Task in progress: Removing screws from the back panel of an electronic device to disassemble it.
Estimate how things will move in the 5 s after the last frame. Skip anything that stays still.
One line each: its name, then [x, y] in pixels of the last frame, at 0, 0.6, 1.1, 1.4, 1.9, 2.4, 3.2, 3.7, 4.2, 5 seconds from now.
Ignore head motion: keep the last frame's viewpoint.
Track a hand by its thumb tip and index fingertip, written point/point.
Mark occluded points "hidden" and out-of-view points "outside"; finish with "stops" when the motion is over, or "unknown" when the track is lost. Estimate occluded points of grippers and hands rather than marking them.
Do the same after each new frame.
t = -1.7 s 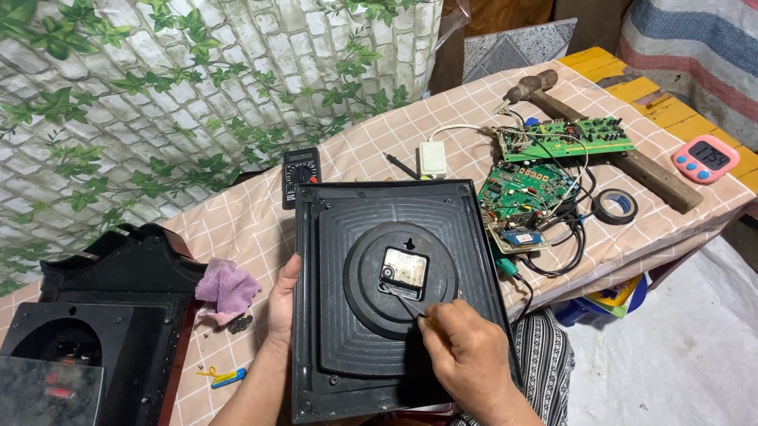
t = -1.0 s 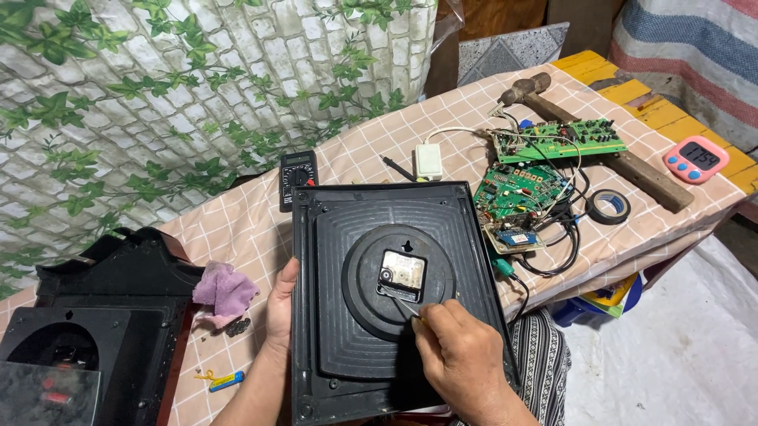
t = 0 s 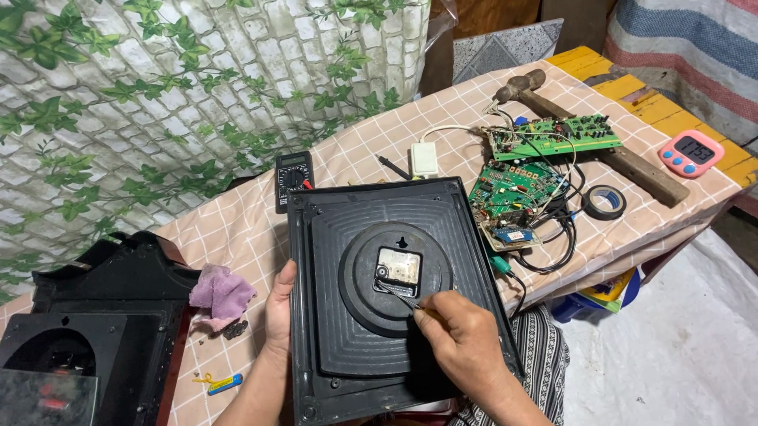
left hand: [294, 264]/[335, 259] [304, 268]/[333, 269] [336, 287]/[281, 241] [340, 287]/[283, 238] [339, 282]/[287, 230] stops

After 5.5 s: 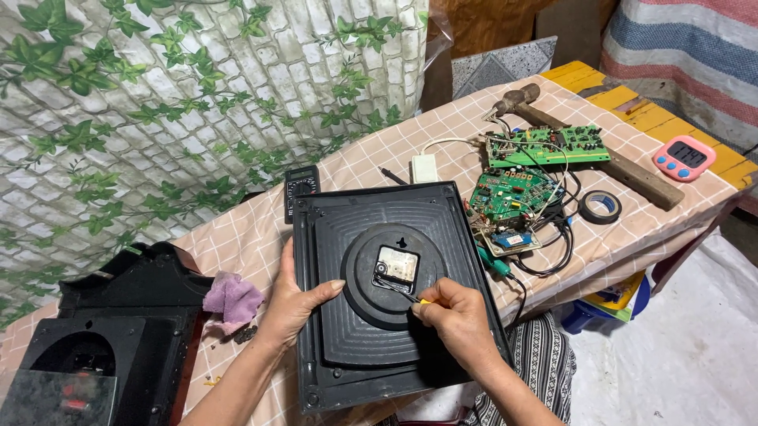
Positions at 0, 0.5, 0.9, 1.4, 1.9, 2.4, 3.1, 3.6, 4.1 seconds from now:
right hand: [415, 307]/[423, 312] [430, 310]/[440, 305] [426, 303]/[435, 308] [421, 304]/[433, 308] [416, 306]/[431, 311] [413, 304]/[430, 314] [424, 317]/[426, 313] [417, 310]/[422, 310] [415, 303]/[430, 315]

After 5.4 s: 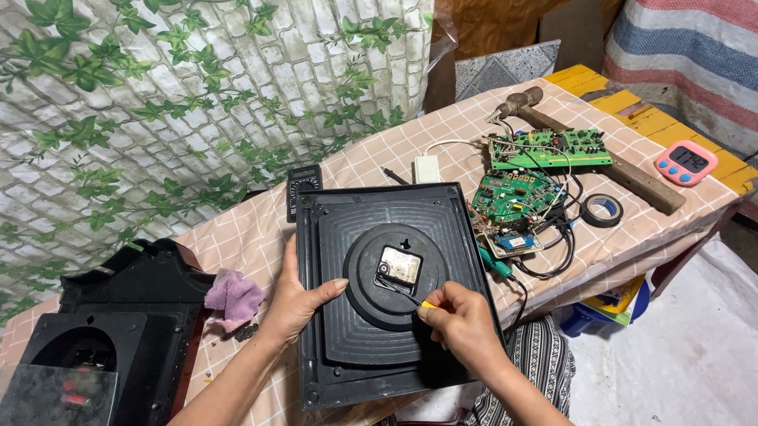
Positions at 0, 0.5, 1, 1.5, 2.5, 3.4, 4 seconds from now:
right hand: [420, 310]/[431, 315] [423, 304]/[427, 303] [417, 307]/[428, 312] [423, 319]/[423, 313] [419, 322]/[423, 331] [420, 313]/[427, 320] [420, 316]/[425, 326]

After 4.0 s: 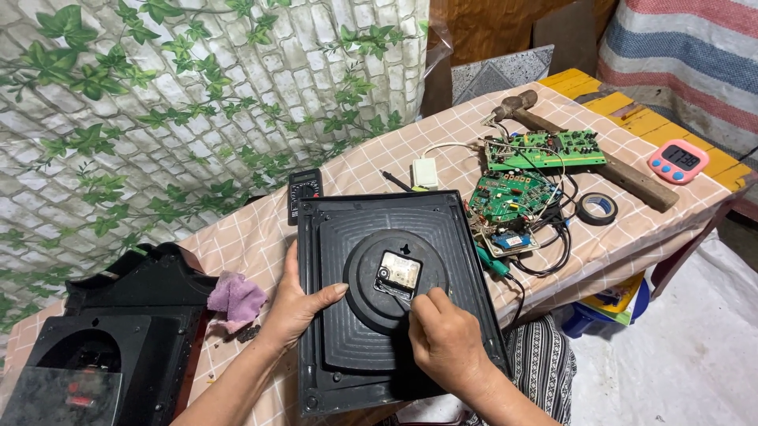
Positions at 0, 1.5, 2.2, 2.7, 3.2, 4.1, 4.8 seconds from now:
black wall clock panel: [398, 297] [396, 299] [398, 301] [399, 301] [378, 297] [333, 329] [338, 332]
yellow-handled screwdriver: [410, 311] [420, 310] [414, 310] [423, 317] [415, 315] [368, 349] [379, 350]
left hand: [343, 286]/[296, 238] [343, 286]/[294, 237] [344, 290]/[295, 237] [346, 290]/[296, 239] [327, 271]/[287, 222] [280, 282]/[273, 227] [303, 308]/[269, 225]
right hand: [419, 313]/[424, 322] [423, 313]/[434, 314] [417, 312]/[434, 322] [418, 323]/[428, 314] [423, 325]/[424, 321] [373, 361]/[378, 364] [382, 354]/[392, 366]

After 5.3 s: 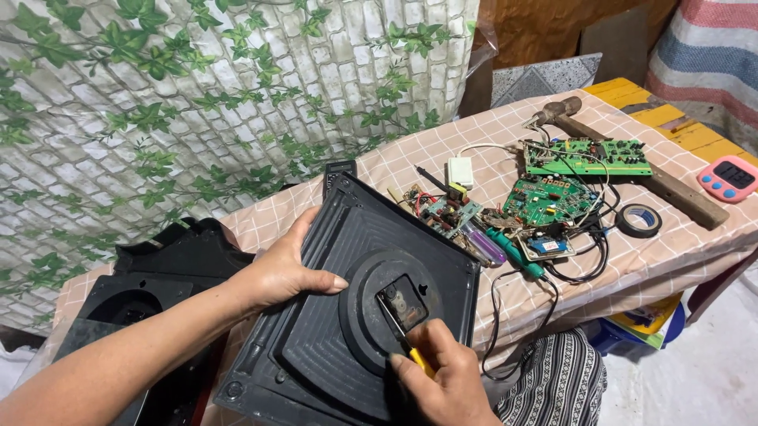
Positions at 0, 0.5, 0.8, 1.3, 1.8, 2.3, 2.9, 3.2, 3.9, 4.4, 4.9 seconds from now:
black wall clock panel: [373, 318] [372, 328] [358, 359] [357, 369] stops
yellow-handled screwdriver: [410, 349] [406, 359] [393, 375] [392, 384] [393, 382] [391, 382] [390, 384] stops
left hand: [345, 284]/[320, 204] [333, 287]/[319, 214] [322, 316]/[312, 237] [319, 328]/[306, 249] [321, 336]/[336, 278] [326, 342]/[338, 289] [326, 345]/[337, 291] stops
right hand: [396, 359]/[414, 354] [405, 375]/[399, 347] [400, 403]/[396, 383] [416, 410]/[398, 384] [409, 407]/[393, 382] [404, 406]/[390, 384] [402, 405]/[394, 387] [400, 411]/[393, 394] [397, 408]/[397, 402] stops

